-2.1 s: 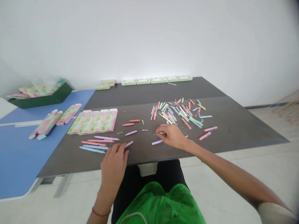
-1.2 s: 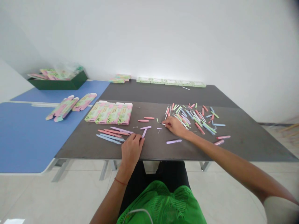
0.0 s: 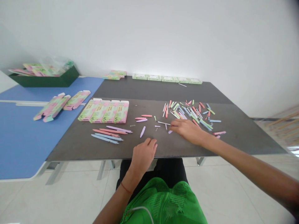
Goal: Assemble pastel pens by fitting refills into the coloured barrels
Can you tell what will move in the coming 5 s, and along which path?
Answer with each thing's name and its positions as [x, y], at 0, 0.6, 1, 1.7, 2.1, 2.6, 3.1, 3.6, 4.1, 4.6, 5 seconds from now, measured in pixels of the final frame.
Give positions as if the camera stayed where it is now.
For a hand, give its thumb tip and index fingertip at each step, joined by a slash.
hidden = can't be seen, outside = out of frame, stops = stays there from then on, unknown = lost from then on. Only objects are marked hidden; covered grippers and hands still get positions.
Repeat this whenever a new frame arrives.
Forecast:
purple pen barrel with clip: [171, 131] [170, 139] stops
small purple pen plunger: [166, 127] [166, 127] [166, 127] [162, 134] [160, 139] [154, 139] stops
pink tapered pen barrel: [141, 118] [141, 118] [141, 118] [141, 118] [141, 118] [141, 118] [141, 118] [141, 118] [141, 118] [141, 117] [153, 131]
left hand: [156, 146]/[155, 144] [162, 147]/[162, 147] [161, 146]/[161, 147] [161, 141]/[163, 140] [157, 140]/[158, 141] [154, 142]/[153, 142] [159, 145]/[156, 156] [158, 143]/[154, 154] [149, 127]/[147, 134] [138, 118]/[137, 118] [146, 117]/[144, 117]
right hand: [174, 130]/[171, 133] [171, 138]/[170, 138] [166, 127]/[169, 131] [161, 138]/[162, 142] [162, 138]/[164, 140] [165, 131]/[164, 131] [180, 143]/[185, 149] [180, 145]/[185, 152] [179, 147]/[184, 153] [179, 147]/[185, 153] [183, 146]/[188, 152]

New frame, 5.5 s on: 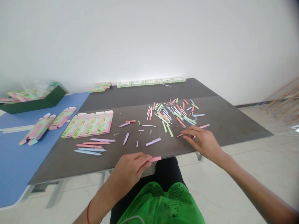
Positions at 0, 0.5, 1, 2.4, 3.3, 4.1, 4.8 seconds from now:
white pen refill: [149, 126] [146, 126] [141, 133] hidden [146, 139] [143, 143] [170, 166]
pink tapered pen barrel: [155, 159] [141, 157] [138, 157] stops
small metal spring: [150, 132] hidden hidden hidden [139, 140] [142, 142] hidden
left hand: [150, 162]/[153, 159] [137, 159]/[139, 156] [140, 139]/[142, 135] [137, 136]/[139, 136] [131, 142]/[132, 142] [137, 146]/[138, 145] [157, 166]/[161, 167]
right hand: [184, 137]/[180, 135] [151, 132]/[151, 135] [143, 137]/[142, 137] [138, 133]/[139, 136] [149, 139]/[147, 142] [148, 141]/[147, 143] [190, 142]/[185, 140]

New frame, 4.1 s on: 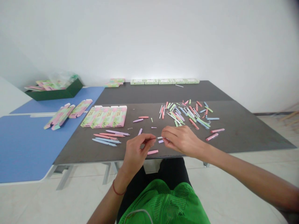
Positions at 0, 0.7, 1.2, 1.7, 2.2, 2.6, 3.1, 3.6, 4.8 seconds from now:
white pen refill: [159, 138] [183, 164] [181, 152] [201, 188] [191, 181] [179, 158] [180, 148] [179, 144] [179, 144]
small pink pen plunger: [195, 135] [195, 135] [195, 135] [194, 136] [192, 137] [200, 134] [212, 137] [214, 145] [192, 151]
left hand: [154, 140]/[155, 140] [173, 162]/[176, 164] [173, 153]/[174, 154] [188, 181]/[190, 184] [180, 175]/[182, 178] [169, 159]/[170, 159] [170, 151]/[173, 150] [176, 147]/[178, 142] [189, 154]/[189, 159]
right hand: [165, 137]/[163, 139] [205, 143]/[200, 141] [202, 138]/[197, 135] [199, 135]/[195, 131] [194, 136]/[190, 136] [200, 133]/[197, 134] [214, 137]/[214, 136] [214, 147]/[211, 146] [227, 130]/[219, 127]

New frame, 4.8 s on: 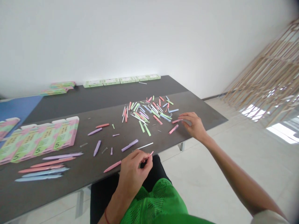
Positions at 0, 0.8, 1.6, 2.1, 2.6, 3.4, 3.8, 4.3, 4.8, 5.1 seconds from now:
small pink pen plunger: [151, 154] [167, 176] [159, 149] [160, 148] [161, 148] [117, 161] [103, 164] stops
pink pen barrel with clip: [173, 129] [173, 129] [173, 140] [169, 143] [164, 145] [167, 135] [167, 130] [169, 132] [172, 134] [172, 134]
left hand: [150, 157]/[150, 163] [166, 179]/[166, 181] [155, 156]/[160, 153] [157, 154]/[161, 152] [159, 153]/[161, 151] [116, 165]/[118, 165] [101, 165]/[103, 164] [99, 165]/[102, 161] [100, 166]/[102, 164] [99, 166]/[101, 161]
right hand: [182, 121]/[177, 120] [181, 125]/[177, 122] [173, 141]/[167, 140] [169, 143]/[163, 143] [167, 145]/[161, 146] [169, 137]/[165, 135] [169, 130]/[166, 132] [158, 133]/[151, 130] [106, 150]/[107, 152] [106, 147]/[102, 148]

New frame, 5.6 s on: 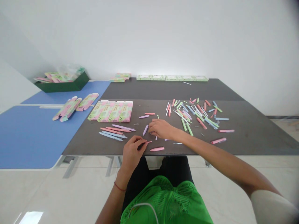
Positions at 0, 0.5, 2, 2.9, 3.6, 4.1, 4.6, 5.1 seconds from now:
small pink pen plunger: [149, 142] [151, 139] [177, 143] [200, 151] [216, 151] hidden hidden hidden
pink pen barrel with clip: [219, 141] [219, 141] [219, 141] [223, 143] [219, 150] [217, 152] stops
small metal spring: hidden [154, 135] [183, 143] [211, 150] [225, 151] hidden hidden hidden
left hand: [146, 143]/[147, 142] [147, 145]/[149, 142] [172, 145]/[173, 146] [201, 155]/[202, 155] [213, 156]/[212, 158] [206, 154]/[209, 156] [219, 157]/[221, 154] [218, 155]/[222, 155]
right hand: [152, 133]/[151, 134] [156, 129]/[154, 126] [185, 148]/[180, 132] [224, 146]/[218, 143] [220, 152]/[212, 150] [217, 154]/[208, 150] [216, 154]/[208, 152] [215, 156]/[208, 150]

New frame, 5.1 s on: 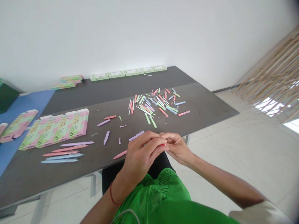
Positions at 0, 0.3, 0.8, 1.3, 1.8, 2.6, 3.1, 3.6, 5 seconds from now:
pink tapered pen barrel: [121, 154] [121, 154] [121, 154] [121, 154] [121, 154] [121, 154] [122, 154] [124, 153] [126, 151]
pink pen barrel with clip: [164, 145] [163, 145] [161, 146] [160, 145] [160, 144] [159, 144] [157, 144] [150, 142] [167, 130]
left hand: [165, 145]/[167, 144] [163, 147]/[165, 146] [163, 148]/[163, 147] [161, 147]/[161, 146] [160, 145]/[159, 144] [161, 145]/[159, 144] [145, 152]/[143, 138] [120, 154]/[122, 154] [126, 151]/[124, 145]
right hand: [163, 147]/[160, 142] [163, 148]/[160, 142] [161, 147]/[153, 136] [160, 146]/[154, 137] [158, 145]/[154, 135] [158, 144]/[155, 136] [159, 147]/[158, 142] [155, 146]/[154, 142] [167, 131]/[167, 130]

